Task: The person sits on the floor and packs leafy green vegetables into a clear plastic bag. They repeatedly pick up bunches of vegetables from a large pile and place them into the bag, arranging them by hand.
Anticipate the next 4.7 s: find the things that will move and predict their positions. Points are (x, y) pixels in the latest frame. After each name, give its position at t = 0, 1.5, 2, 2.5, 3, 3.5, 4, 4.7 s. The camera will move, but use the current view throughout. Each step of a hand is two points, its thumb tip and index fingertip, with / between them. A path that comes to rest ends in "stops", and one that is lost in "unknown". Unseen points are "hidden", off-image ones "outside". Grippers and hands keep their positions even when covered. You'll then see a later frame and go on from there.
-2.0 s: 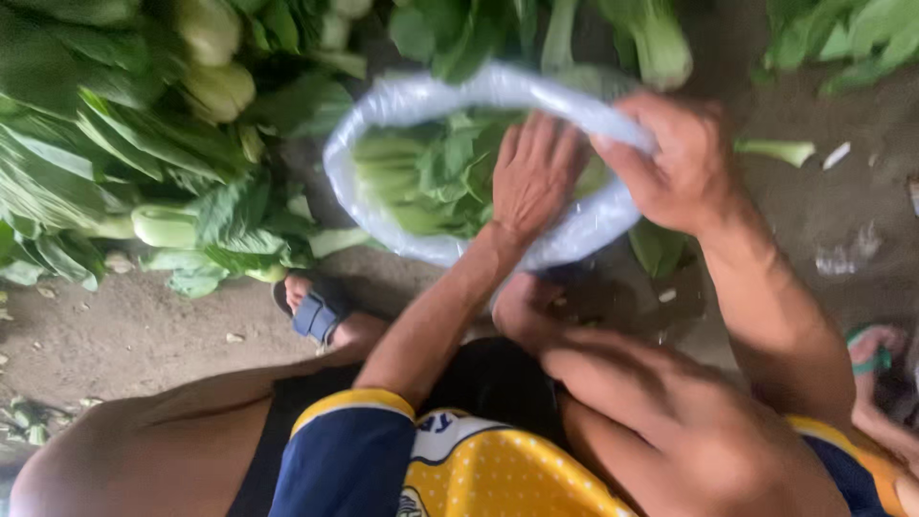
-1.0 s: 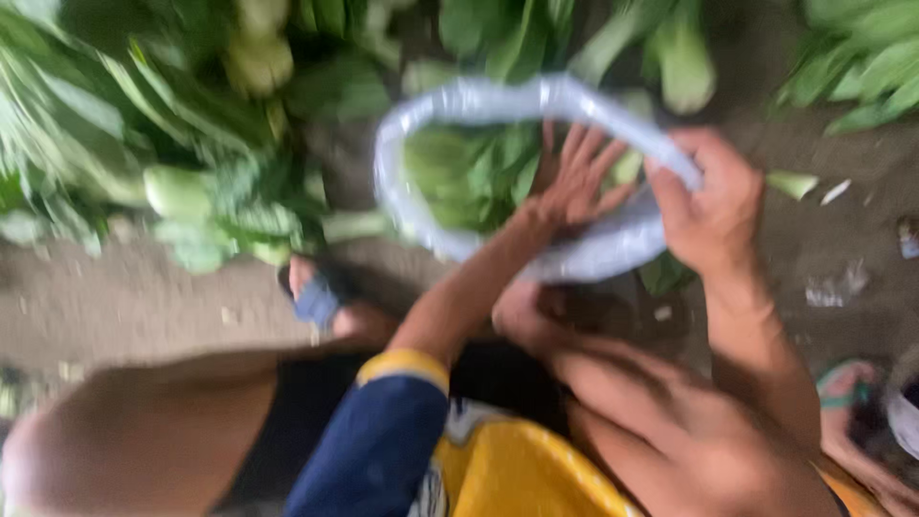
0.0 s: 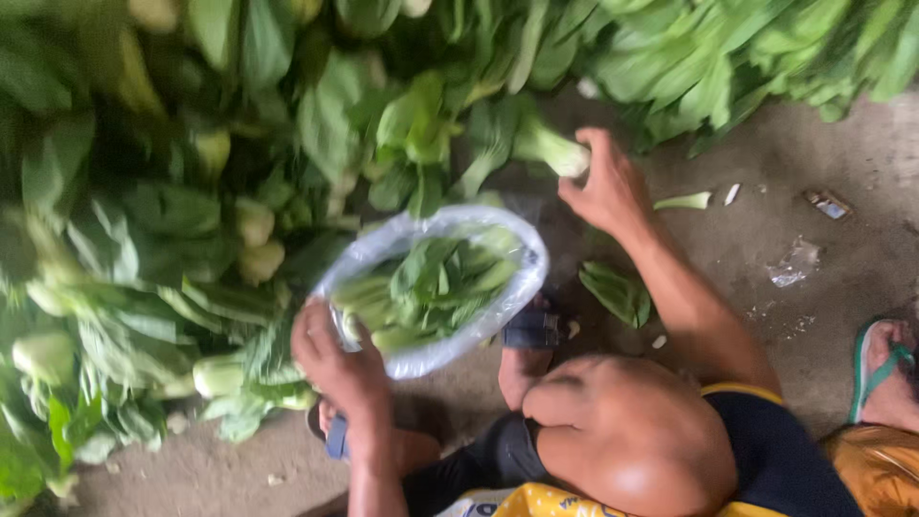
clear plastic bag: (428, 290) (408, 284) stops
bunch of bok choy: (543, 144) (391, 283) (335, 330) outside (15, 232) (49, 269) (61, 252) outside
left hand: (372, 310)/(335, 286) (447, 270)/(415, 266) (404, 305)/(353, 290) (325, 194)/(266, 58) (78, 257)/(49, 151) (81, 284)/(110, 194) (93, 282)/(96, 212) (175, 309)/(92, 231)

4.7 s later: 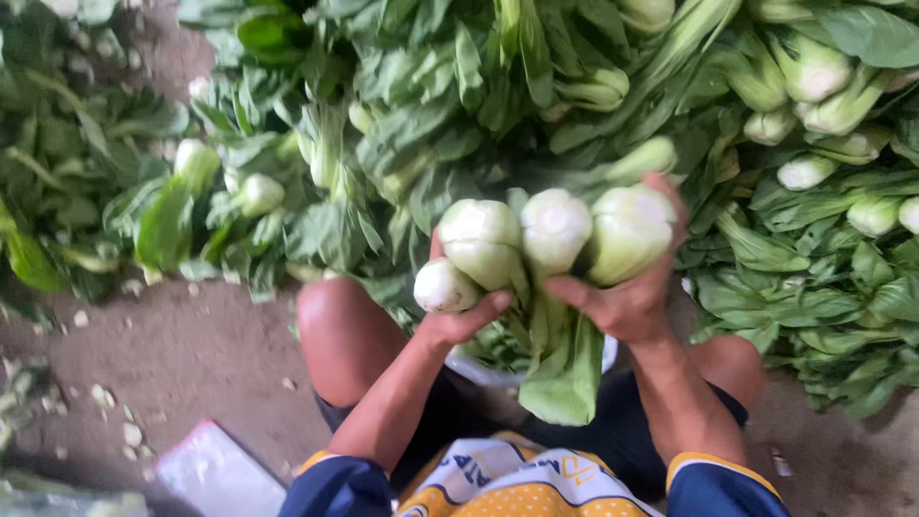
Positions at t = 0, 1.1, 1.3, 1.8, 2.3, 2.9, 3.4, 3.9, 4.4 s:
clear plastic bag: (495, 359) (495, 359) (495, 359) (495, 359) (495, 359) (505, 331) (486, 327) (493, 328) (500, 330)
bunch of bok choy: (549, 266) (511, 346) (492, 371) (495, 394) (582, 387) (470, 344) (479, 339) stops
left hand: (503, 300)/(480, 233) (487, 365)/(449, 307) (475, 389)/(445, 323) (478, 415)/(467, 354) (477, 347)/(446, 311) (432, 309)/(430, 304) (443, 285)/(440, 278) (449, 290)/(452, 276) (444, 393)/(427, 372)
right hand: (553, 286)/(655, 183) (548, 368)/(595, 301) (557, 396)/(613, 362) (500, 428)/(581, 379) (567, 419)/(597, 355) (502, 385)/(479, 309) (478, 322)/(464, 299) (443, 327)/(453, 294) (468, 393)/(461, 383)

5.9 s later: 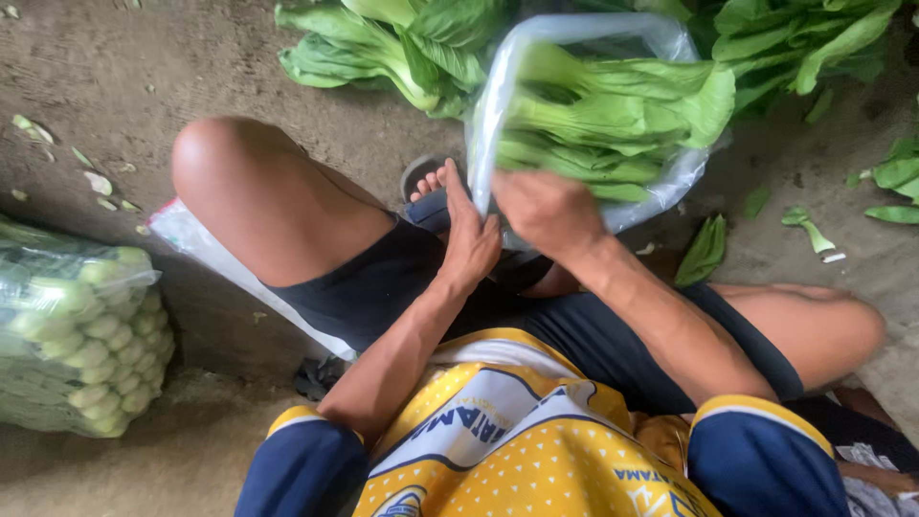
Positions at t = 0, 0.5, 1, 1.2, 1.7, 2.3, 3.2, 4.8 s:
clear plastic bag: (596, 126) (590, 133) (590, 142) (596, 140) (611, 144) (586, 143) (617, 189) (628, 179)
bunch of bok choy: (603, 122) (590, 130) (603, 143) (612, 141) (607, 142) (603, 157) stops
left hand: (495, 216)/(455, 165) (544, 41)/(529, 19) (542, 73)/(554, 50) (545, 75)/(555, 49) (540, 82)/(556, 40) (516, 116)/(494, 65) (544, 214)/(608, 130) (546, 167)/(569, 153)
right hand: (511, 178)/(502, 164) (533, 109)/(549, 78) (494, 133)/(499, 124) (511, 119)/(526, 107) (513, 118)/(509, 97) (647, 143)/(658, 112) (709, 217)/(730, 200) unknown

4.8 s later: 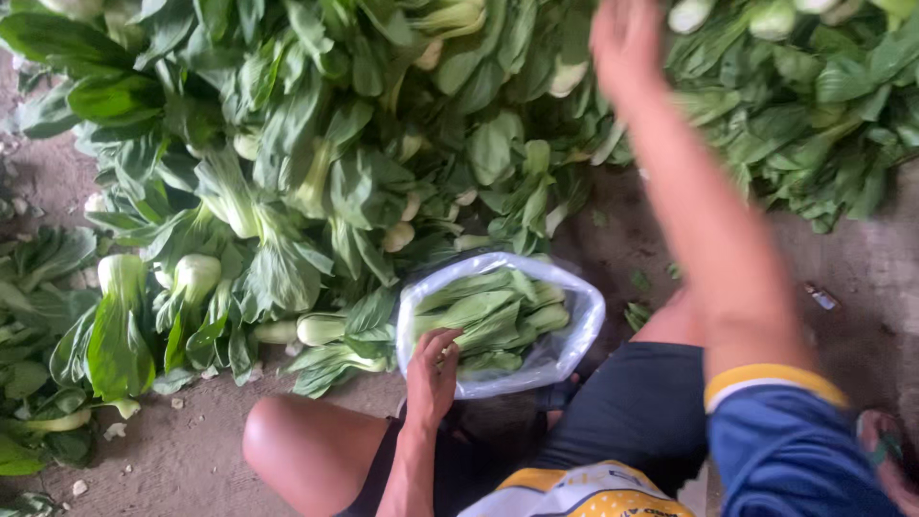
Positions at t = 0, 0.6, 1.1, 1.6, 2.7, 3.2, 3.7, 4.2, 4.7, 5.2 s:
bunch of bok choy: hidden (473, 277) (431, 365) (426, 320) (401, 303) (414, 285) (378, 331) (356, 345) (410, 311) (457, 344)
left hand: (453, 347)/(460, 331) (469, 305)/(452, 268) (422, 340)/(415, 326) (439, 305)/(405, 289) (403, 295)/(375, 266) (442, 297)/(352, 253) (409, 347)/(363, 294) (371, 352)/(347, 321) (436, 329)/(389, 297) (481, 382)/(459, 351)

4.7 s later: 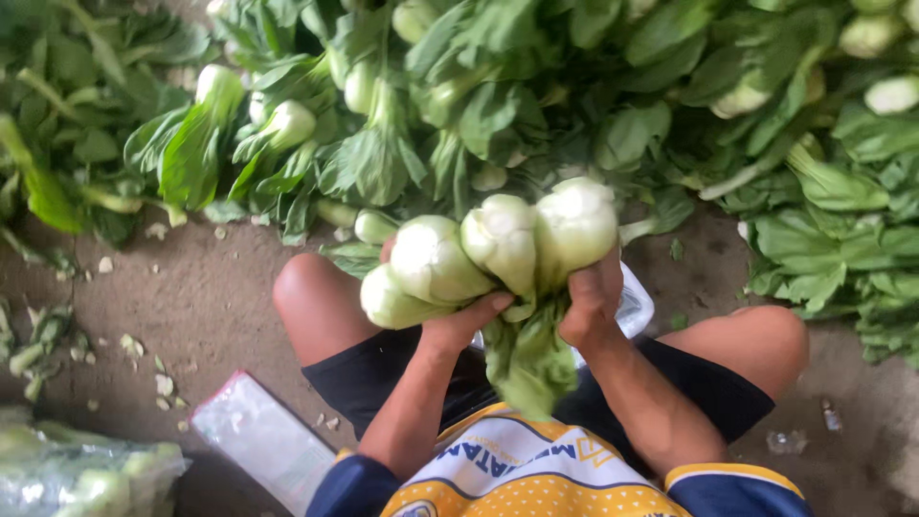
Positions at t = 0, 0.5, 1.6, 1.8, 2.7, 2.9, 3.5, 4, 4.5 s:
clear plastic bag: (632, 304) (632, 304) (597, 315) (602, 312) (658, 289) (666, 288) (681, 291) (640, 294) (597, 310)
bunch of bok choy: (500, 273) (509, 319) (542, 340) (550, 342) (564, 322) (556, 321) (568, 335) (575, 317) (575, 317)
left hand: (507, 298)/(475, 247) (513, 360)/(501, 322) (543, 359)/(534, 329) (571, 354)/(545, 306) (593, 274)/(582, 258) (594, 287)/(578, 270) (619, 331)/(601, 292) (552, 316)/(557, 298) (460, 281)/(449, 268)
right hand: (575, 244)/(581, 205) (572, 325)/(581, 282) (622, 305)/(624, 296) (613, 303)/(612, 303) (658, 284)/(655, 274) (670, 274)/(667, 272) (665, 293)/(660, 295) (657, 322)/(673, 307) (664, 321)/(666, 322)

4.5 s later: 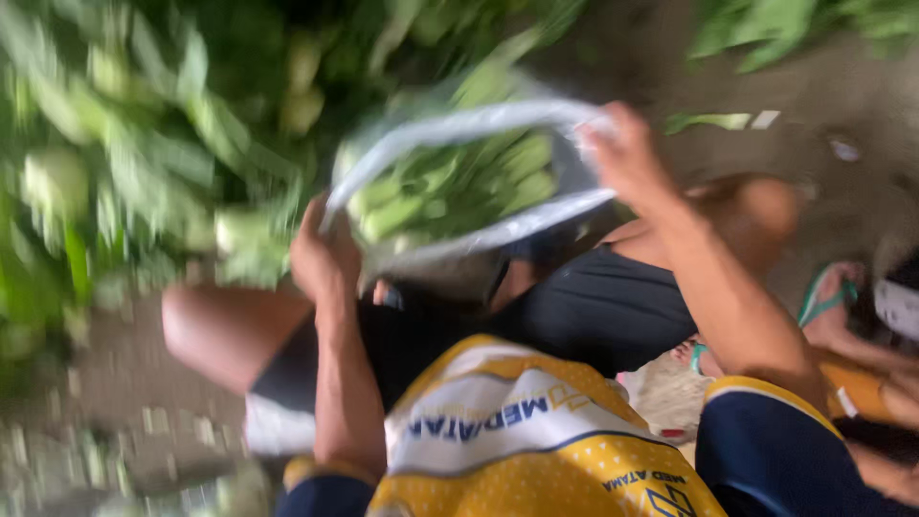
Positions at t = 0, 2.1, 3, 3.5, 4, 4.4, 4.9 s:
clear plastic bag: (467, 184) (395, 175) stops
bunch of bok choy: hidden outside outside outside (556, 75) outside outside
left hand: (343, 213)/(327, 203) outside outside outside (556, 79)/(477, 11) outside (640, 1)/outside

